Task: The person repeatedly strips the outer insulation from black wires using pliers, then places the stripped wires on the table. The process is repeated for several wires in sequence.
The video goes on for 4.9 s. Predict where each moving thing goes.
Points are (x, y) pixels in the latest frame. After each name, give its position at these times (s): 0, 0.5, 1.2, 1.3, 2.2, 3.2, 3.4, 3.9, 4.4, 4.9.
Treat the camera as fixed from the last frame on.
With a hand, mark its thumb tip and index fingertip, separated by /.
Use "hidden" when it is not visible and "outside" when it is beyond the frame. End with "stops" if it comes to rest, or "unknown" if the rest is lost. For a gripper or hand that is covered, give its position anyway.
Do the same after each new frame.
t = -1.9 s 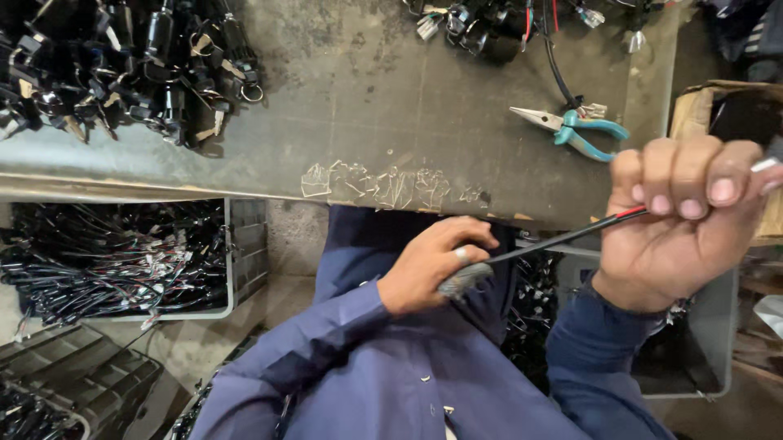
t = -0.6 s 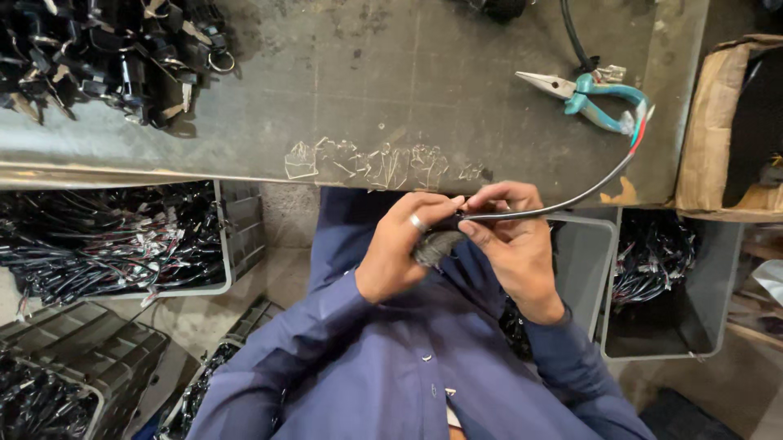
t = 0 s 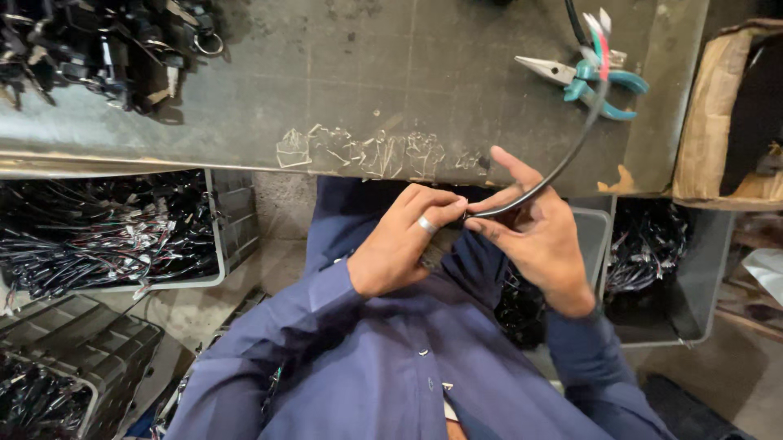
teal-handled needle-nose pliers: (579, 81) (579, 81) (579, 81) (579, 81) (474, 229) (470, 232) (468, 228) (458, 232) (503, 209) (518, 92)
black sleeved wire with key switch: (551, 178) (512, 138) (512, 177) (530, 164) (504, 185) (476, 136) (470, 132) (473, 136) (399, 69) (378, 8)
left hand: (443, 244)/(465, 203) (431, 193)/(434, 170) (457, 203)/(478, 187) (450, 192)/(466, 171) (445, 230)/(449, 192) (424, 227)/(427, 211) (417, 229)/(414, 204) (396, 230)/(400, 193) (343, 218)/(340, 174) (349, 18)/outside
right hand: (473, 223)/(500, 152) (459, 227)/(460, 190) (458, 229)/(457, 212) (463, 216)/(456, 211) (474, 248)/(472, 212) (483, 245)/(463, 213) (472, 237)/(463, 214) (454, 254)/(455, 222) (482, 208)/(492, 192) (627, 165)/(580, 158)

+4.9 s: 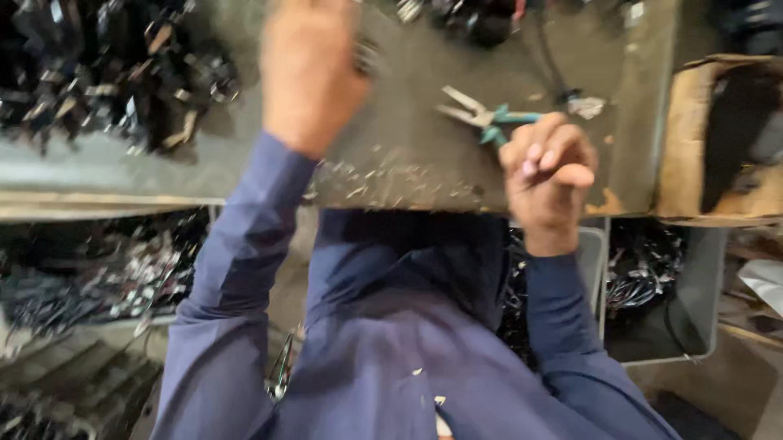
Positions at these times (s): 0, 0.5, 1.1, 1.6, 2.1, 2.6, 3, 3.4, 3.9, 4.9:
black sleeved wire with key switch: (548, 51) (548, 51) outside (532, 248) (546, 186) (538, 215) (561, 215) (521, 202) (569, 232) (555, 190)
right hand: (590, 187)/(551, 181) (620, 206)/(586, 204) (616, 138)/(550, 90) (733, 256)/(709, 221) (534, 164)/(504, 124) (730, 131)/(669, 142) (692, 136)/(636, 138) (631, 151)/(573, 158) (752, 178)/(709, 193) (484, 227)/(483, 210)

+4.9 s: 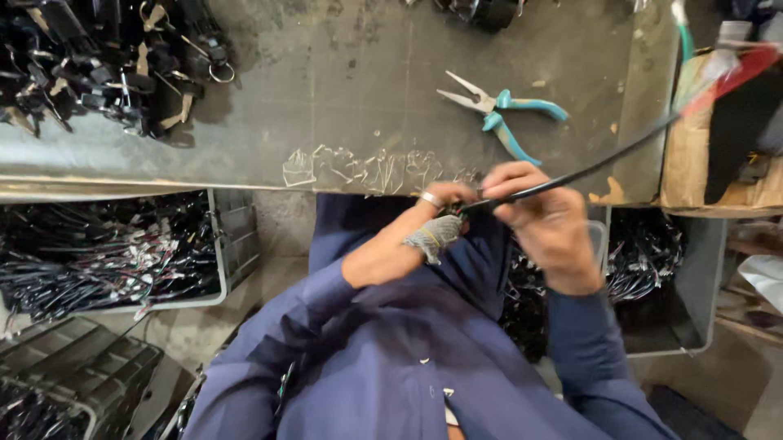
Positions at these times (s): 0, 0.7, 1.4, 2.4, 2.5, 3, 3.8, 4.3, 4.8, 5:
teal-handled needle-nose pliers: (497, 110) (497, 110) (497, 110) (474, 246) (474, 239) (470, 232) (456, 236) (445, 244) stops
black sleeved wire with key switch: (569, 177) (566, 217) (520, 151) (514, 170) (513, 190) (474, 157) (466, 144) stops
left hand: (458, 225)/(469, 198) (445, 247)/(473, 206) (447, 208)/(450, 177) (439, 205)/(446, 186) (445, 220)/(450, 189) (416, 242)/(420, 201) (402, 238)/(402, 208) (392, 235)/(393, 201) stops
right hand: (499, 214)/(499, 196) (470, 221)/(475, 214) (454, 236)/(450, 206) (464, 276)/(465, 235) (467, 261)/(468, 222) (471, 248)/(459, 207) (462, 243)/(453, 223) (443, 263)/(441, 231) (439, 269)/(436, 237) (444, 264)/(441, 237)

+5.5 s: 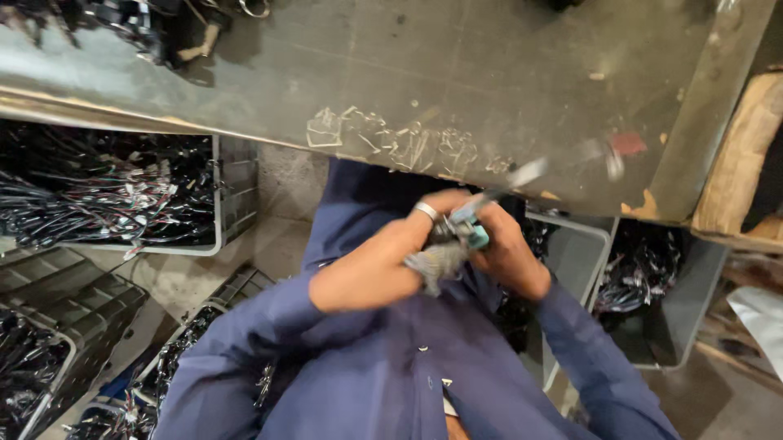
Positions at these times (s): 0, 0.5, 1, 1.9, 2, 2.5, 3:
teal-handled needle-nose pliers: (472, 229) (554, 119) (563, 104) (540, 93) stops
pair of black wires with key switches: hidden hidden outside (564, 49) (548, 53) (538, 63) (541, 62)
left hand: (436, 262)/(465, 193) outside outside (499, 86)/(521, 72) (491, 109)/(512, 99) (486, 129)/(495, 102) (460, 119)/(491, 98)
right hand: (456, 233)/(454, 215) (518, 161)/(561, 108) (555, 141)/(577, 98) (579, 86)/(567, 85) (558, 79)/(546, 78) (530, 100)/(517, 85) (544, 102)/(525, 92)

